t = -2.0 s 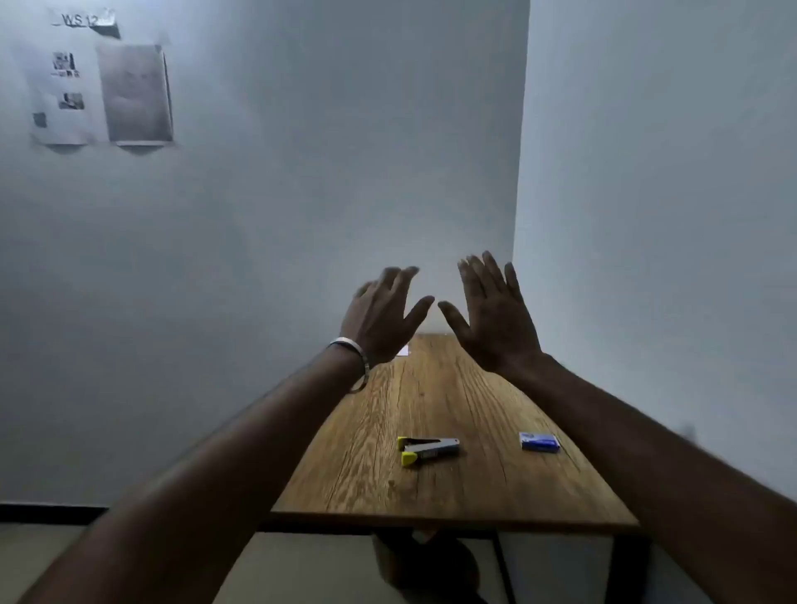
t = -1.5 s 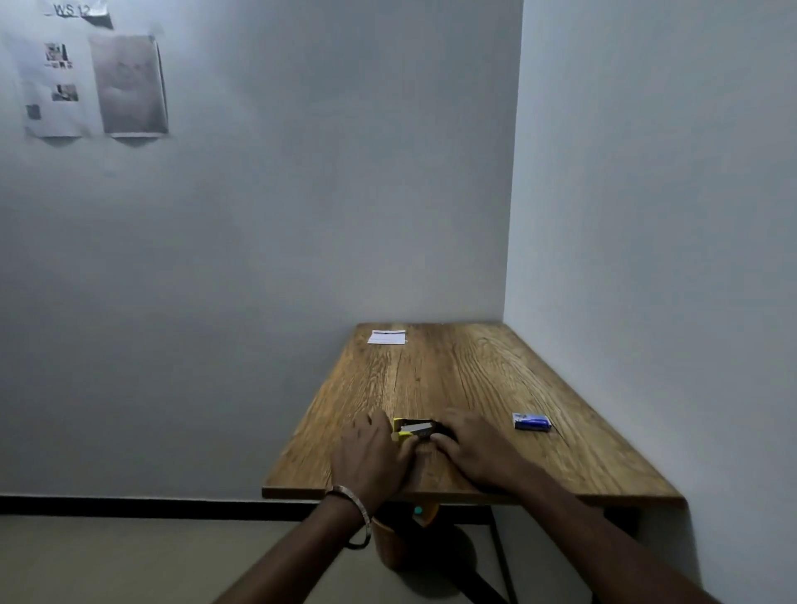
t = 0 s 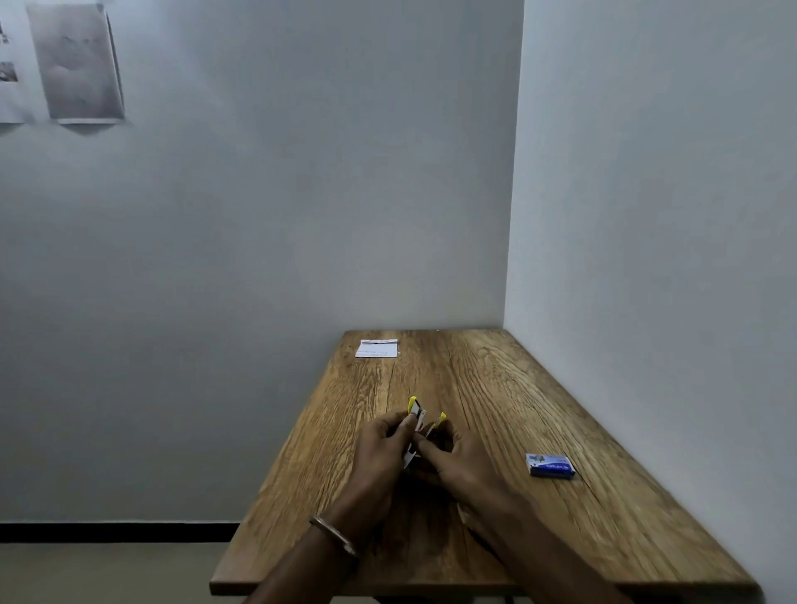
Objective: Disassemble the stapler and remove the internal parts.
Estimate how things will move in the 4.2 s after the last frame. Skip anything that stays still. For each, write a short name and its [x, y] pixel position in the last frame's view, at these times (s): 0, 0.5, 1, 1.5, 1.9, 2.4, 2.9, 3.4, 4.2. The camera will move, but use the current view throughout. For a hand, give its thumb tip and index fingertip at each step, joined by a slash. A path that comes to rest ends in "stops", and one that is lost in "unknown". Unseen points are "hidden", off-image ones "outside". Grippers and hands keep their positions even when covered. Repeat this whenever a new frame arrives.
yellow and silver stapler: [421, 431] [433, 429] [431, 427] [420, 431] [427, 432] [412, 459] [432, 459] [442, 456] [438, 461]
left hand: [415, 419]/[435, 419] [426, 423]/[444, 427] [429, 419]/[440, 433] [399, 414]/[402, 412] [399, 434]/[395, 428] [389, 459]/[383, 452] [434, 448]/[443, 434] [439, 451]/[448, 447] [442, 452]/[438, 451]
right hand: [411, 437]/[412, 425] [424, 419]/[422, 423] [426, 417]/[423, 421] [450, 413]/[445, 419] [463, 416]/[469, 411] [441, 437]/[448, 427] [453, 449]/[450, 440] [449, 452]/[447, 445] [450, 455]/[447, 446]

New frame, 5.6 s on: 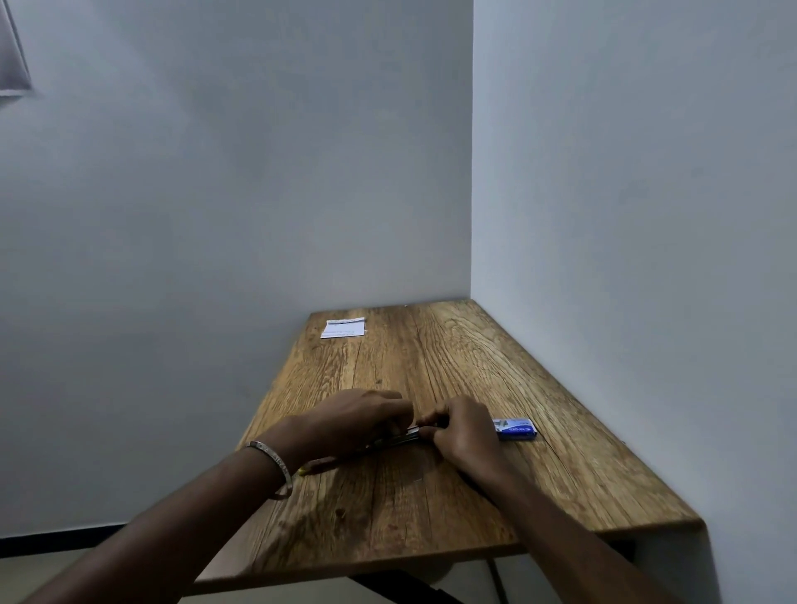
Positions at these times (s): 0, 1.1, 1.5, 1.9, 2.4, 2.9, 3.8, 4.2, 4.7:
yellow and silver stapler: [390, 441] [383, 437] [384, 438] [374, 437] [374, 416] [403, 409] [394, 406] [406, 412] [387, 419]
left hand: [393, 430]/[405, 426] [374, 442]/[376, 424] [374, 446]/[375, 420] [377, 445]/[381, 423] [373, 424]/[372, 412] [399, 421]/[410, 415] [388, 412]/[399, 407] [380, 431]/[402, 408] [380, 427]/[390, 415]
right hand: [418, 428]/[416, 420] [415, 431]/[411, 418] [417, 431]/[409, 423] [390, 442]/[378, 431] [434, 416]/[427, 416] [443, 397]/[402, 395] [434, 395]/[399, 398] [430, 398]/[396, 398] [398, 432]/[390, 424]

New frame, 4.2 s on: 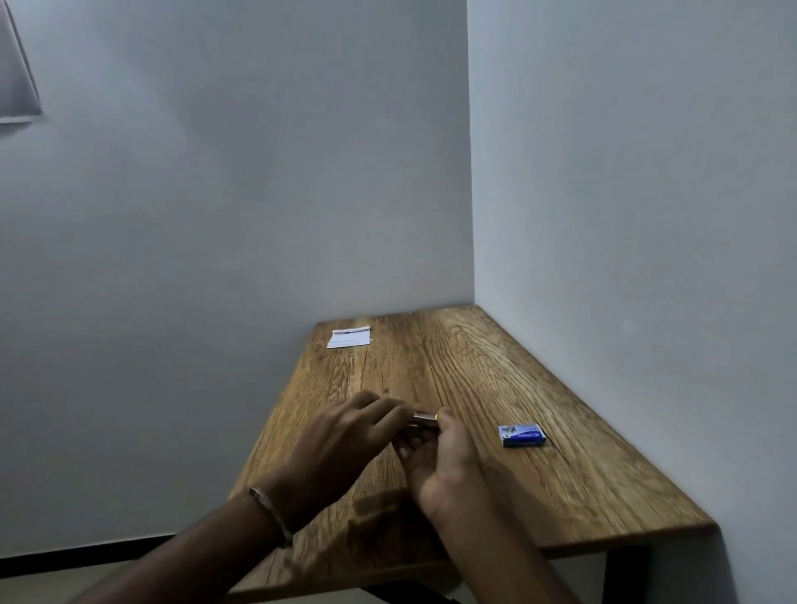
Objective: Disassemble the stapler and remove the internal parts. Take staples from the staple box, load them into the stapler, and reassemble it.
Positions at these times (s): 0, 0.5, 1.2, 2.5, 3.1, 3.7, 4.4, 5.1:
yellow and silver stapler: [413, 420] [394, 427] [392, 438] [394, 444] [369, 453] stops
blue staple box: [522, 436] [522, 436] [522, 436] [522, 436] [476, 454] [467, 455] [471, 456] [473, 455]
short grey staple strip: hidden [422, 458] hidden hidden [514, 406] stops
left hand: [389, 439]/[409, 415] [388, 435]/[397, 423] [382, 443]/[389, 439] [382, 431]/[380, 415] [451, 437]/[445, 421] [462, 455]/[455, 437] stops
right hand: [437, 405]/[403, 406] [406, 440]/[398, 432] [498, 403]/[485, 406] [512, 401]/[503, 381] [473, 459]/[466, 430] [486, 459]/[472, 430] [489, 447]/[487, 440] [499, 445]/[487, 437]

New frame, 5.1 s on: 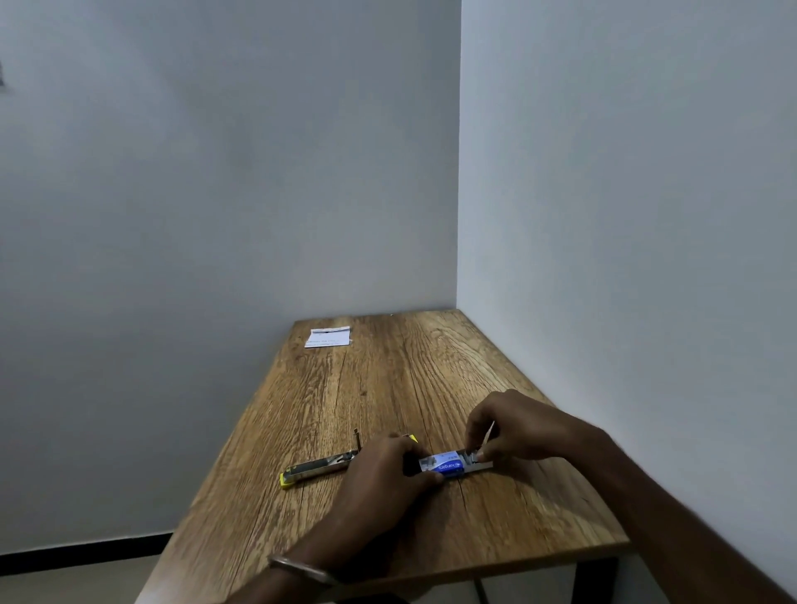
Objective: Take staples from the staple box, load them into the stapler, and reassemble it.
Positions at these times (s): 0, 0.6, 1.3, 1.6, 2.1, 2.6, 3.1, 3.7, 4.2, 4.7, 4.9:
shiny silver staple strip: hidden hidden hidden [474, 441] [447, 412] [382, 437] [378, 442] [379, 446] hidden hidden hidden
left hand: [442, 469]/[432, 446] [442, 470]/[430, 446] [444, 469]/[430, 446] [443, 470]/[429, 449] [413, 441]/[411, 427] [337, 455]/[331, 439] [342, 461]/[338, 448] stops
right hand: [477, 454]/[465, 445] [474, 458]/[471, 450] [468, 453]/[470, 449] [471, 437]/[473, 437] [450, 410]/[450, 405] [386, 440]/[382, 430] [382, 448]/[370, 416] [387, 445]/[376, 433] [405, 428]/[384, 434] [424, 426]/[407, 428] [386, 419]/[377, 405]

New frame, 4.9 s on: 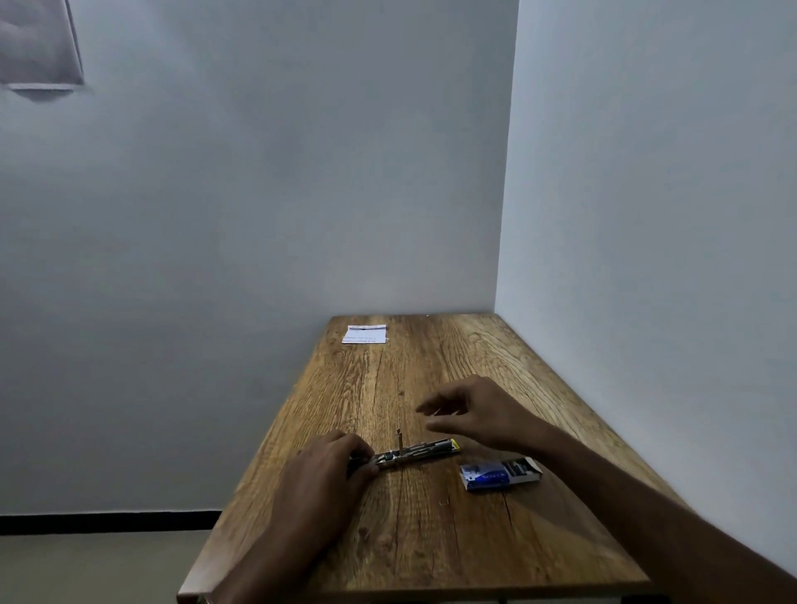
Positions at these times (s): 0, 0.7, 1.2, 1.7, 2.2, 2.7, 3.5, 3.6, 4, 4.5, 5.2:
yellow and silver stapler: [386, 460] [384, 460] [382, 460] [385, 459] [385, 456] [421, 435] [427, 435] [430, 435] [434, 438] [423, 426] [433, 398]
left hand: [383, 464]/[378, 450] [382, 462]/[378, 448] [381, 461]/[378, 448] [380, 460]/[375, 429] [339, 460]/[337, 449] [437, 417]/[430, 391] [438, 441]/[439, 416] [439, 441]/[439, 412] [432, 443]/[441, 408] [435, 438]/[436, 410] [420, 389]/[446, 391]
right hand: [429, 422]/[419, 406] [420, 438]/[415, 428] [426, 448]/[423, 441] [454, 427]/[444, 403] [445, 451]/[439, 440] [449, 450]/[439, 434] [446, 440]/[438, 409] [444, 447]/[431, 395] [443, 437]/[426, 413] [437, 438]/[433, 379] [430, 406]/[424, 397]

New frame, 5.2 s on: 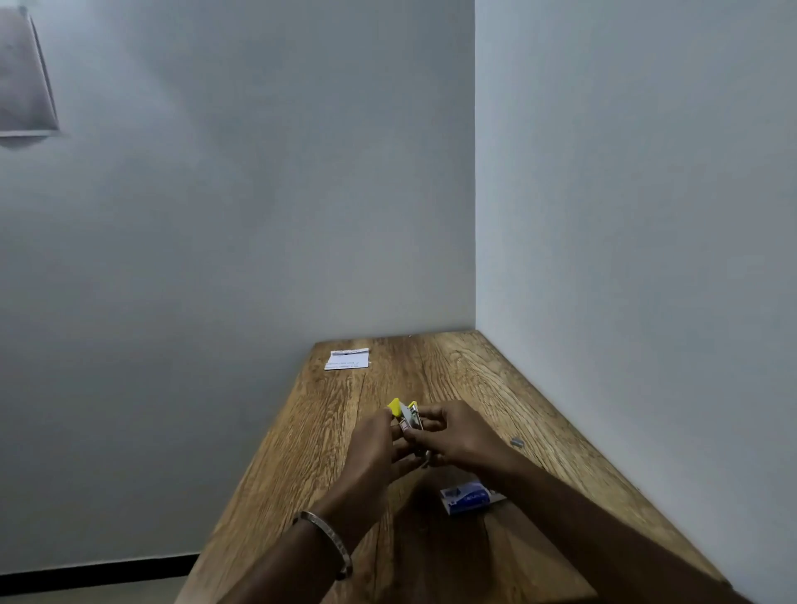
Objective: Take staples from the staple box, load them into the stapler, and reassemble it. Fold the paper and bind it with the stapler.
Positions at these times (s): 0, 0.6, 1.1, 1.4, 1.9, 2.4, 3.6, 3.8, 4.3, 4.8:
yellow and silver stapler: [410, 422] [453, 447] [459, 450] stops
white printed paper slip: [347, 359] [347, 359] [347, 359] [347, 359] [346, 355] [346, 366] [337, 465] [337, 464] [335, 458] [336, 456]
left hand: [395, 414]/[420, 415] [392, 440]/[393, 438] [355, 436]/[351, 411] [348, 399]/[342, 371] [346, 369]/[335, 358] [340, 381]/[332, 392] [318, 478]/[325, 467] [321, 482]/[326, 470] [313, 463]/[316, 464] [310, 461]/[305, 459]
right hand: [406, 431]/[401, 421] [457, 456]/[446, 437] [408, 434]/[400, 397] [368, 394]/[368, 366] [351, 372]/[357, 361] [355, 381]/[363, 389] [359, 479]/[353, 465] [361, 482]/[361, 470] [360, 450]/[362, 450] [358, 449]/[362, 440]

